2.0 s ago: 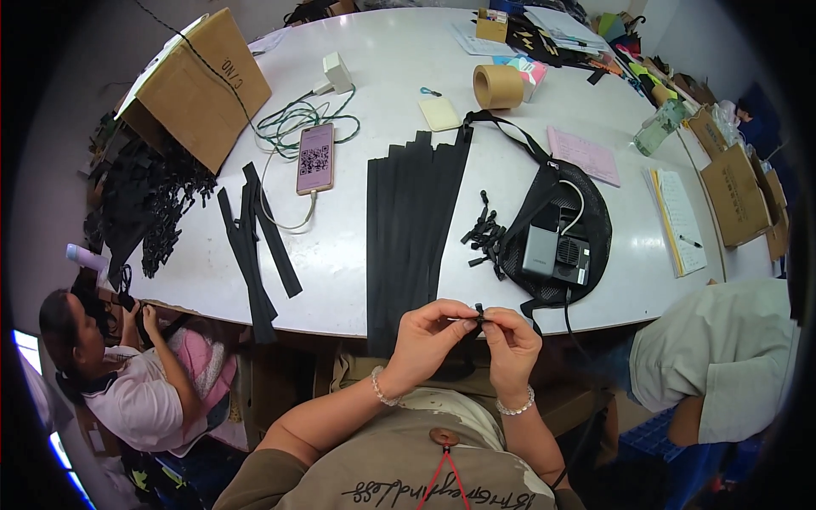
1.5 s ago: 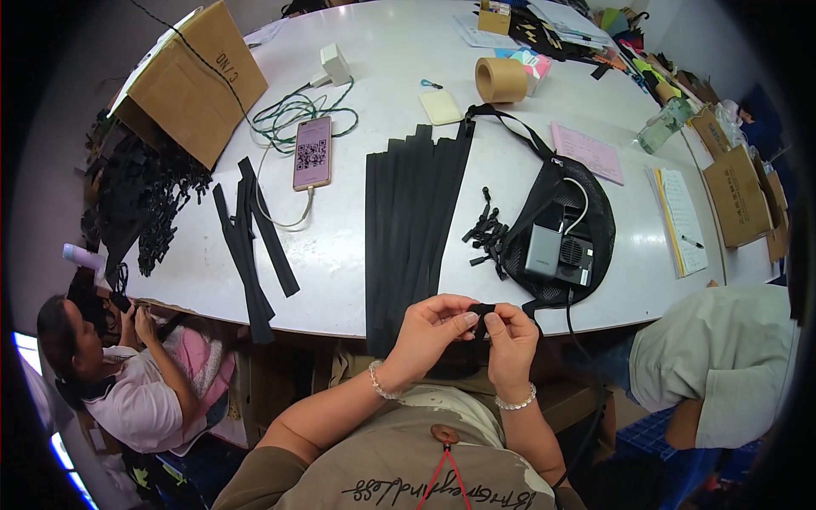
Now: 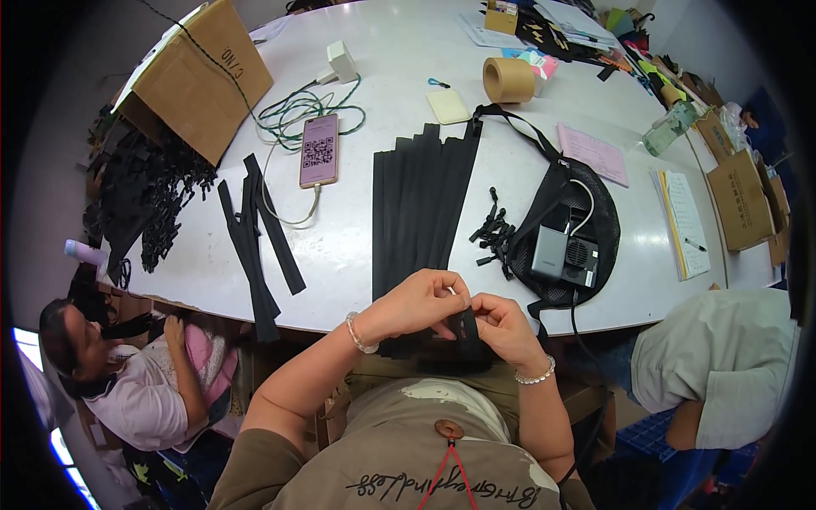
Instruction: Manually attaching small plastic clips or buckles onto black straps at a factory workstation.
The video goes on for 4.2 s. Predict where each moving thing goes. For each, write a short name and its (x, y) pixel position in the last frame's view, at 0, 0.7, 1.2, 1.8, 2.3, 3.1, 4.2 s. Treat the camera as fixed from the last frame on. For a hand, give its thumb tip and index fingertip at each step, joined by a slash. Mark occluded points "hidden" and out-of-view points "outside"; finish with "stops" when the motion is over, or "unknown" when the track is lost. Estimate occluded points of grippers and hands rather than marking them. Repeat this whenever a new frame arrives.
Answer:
black zipper tape strap: (468, 337) (461, 341) (468, 320) (469, 316) (461, 285) (469, 301) (464, 315)
left hand: (472, 301)/(466, 311) (468, 292)/(465, 311) (464, 278)/(474, 284) (473, 282)/(477, 275) (477, 262)/(478, 247) (476, 276)/(472, 240) (484, 281)/(491, 255)
right hand: (467, 316)/(462, 317) (468, 320)/(463, 322) (471, 323)/(463, 321) (475, 314)/(464, 312) (482, 267)/(477, 263) (493, 250)/(488, 242) (492, 267)/(486, 260)

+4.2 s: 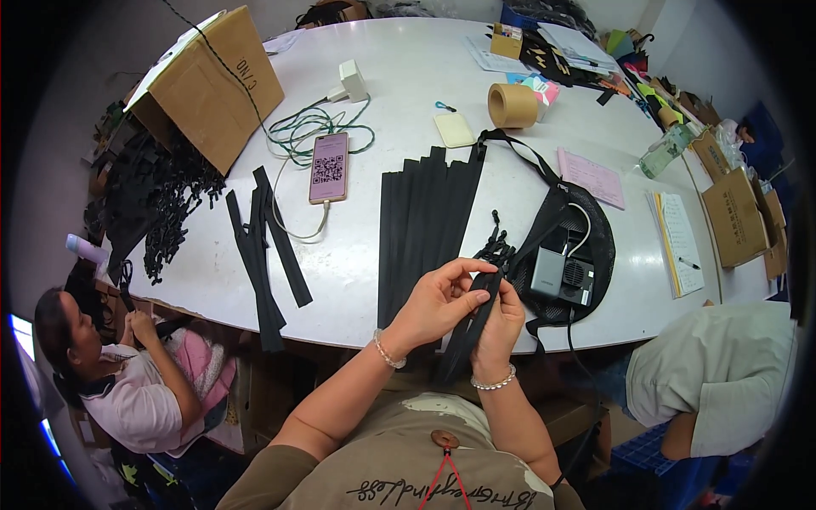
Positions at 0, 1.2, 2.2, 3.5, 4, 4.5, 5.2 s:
black zipper tape strap: (467, 330) (449, 352) (437, 352) (438, 355) (459, 360) (468, 365) (462, 367)
left hand: (486, 298)/(493, 274) (465, 297)/(474, 289) (462, 302)/(466, 283) (460, 301)/(460, 279) (452, 291)/(458, 280) (465, 302)/(475, 292) (468, 308)/(477, 303)
right hand: (494, 285)/(488, 279) (472, 303)/(470, 310) (476, 307)/(467, 308) (481, 320)/(479, 308) (509, 310)/(492, 306) (508, 314)/(483, 321) (488, 321)/(490, 334)

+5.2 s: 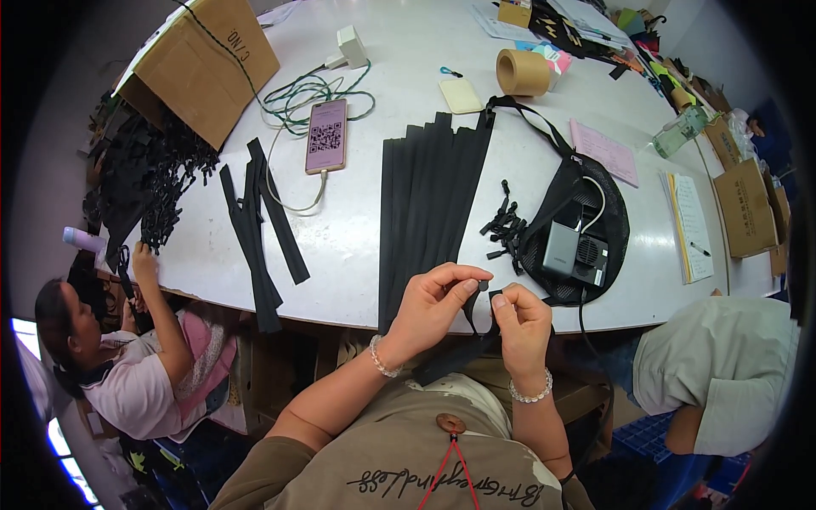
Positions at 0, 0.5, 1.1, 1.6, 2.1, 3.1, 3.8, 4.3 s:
black zipper tape strap: (468, 349) (468, 350) (465, 350) (465, 349) (464, 348) (442, 338) stops
left hand: (475, 286)/(486, 280) (477, 290)/(489, 286) (478, 289)/(489, 287) (480, 288)/(490, 287) (484, 288)/(496, 285) (476, 288)/(476, 277) (479, 299)/(482, 294) (484, 298)/(482, 296)
right hand: (497, 300)/(499, 313) (495, 302)/(498, 317) (494, 303)/(496, 312) (496, 301)/(493, 308) (504, 296)/(495, 298) (503, 293)/(498, 287) (500, 290)/(499, 279) (499, 287)/(499, 276)

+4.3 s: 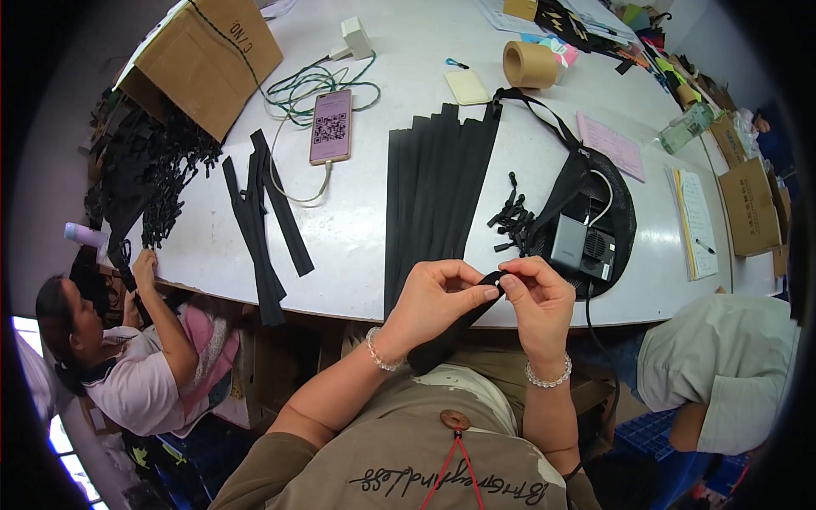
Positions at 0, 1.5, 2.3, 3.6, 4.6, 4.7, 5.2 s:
black zipper tape strap: (453, 331) (456, 331) (462, 331) (468, 382) (475, 380) stops
small black zipper slider with pull: hidden (497, 268) (495, 274) (486, 342) stops
left hand: (492, 292)/(490, 289) (488, 287)/(491, 280) (480, 284)/(485, 287) (478, 351)/(481, 339) (478, 337)/(480, 338) stops
right hand: (507, 280)/(507, 268) (504, 289)/(507, 278) (509, 282)/(507, 276) (495, 346)/(492, 349) (491, 334)/(489, 336) (491, 334)/(489, 337) (496, 339)/(493, 339)

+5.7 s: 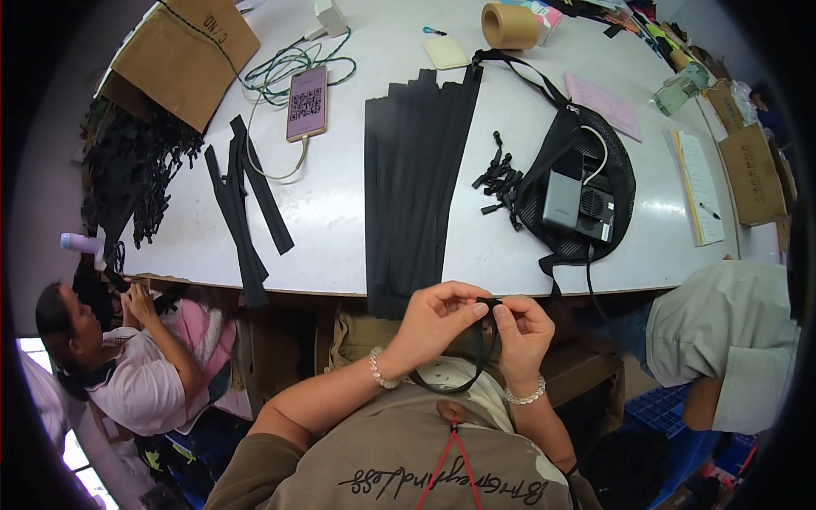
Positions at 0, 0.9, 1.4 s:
black zipper tape strap: (479, 357) (483, 299) (488, 276)
left hand: (483, 309)/(488, 298) (499, 225)/(484, 234) (493, 198)/(484, 215)
right hand: (503, 308)/(502, 305) (487, 244)/(481, 233) (485, 237)/(481, 235)

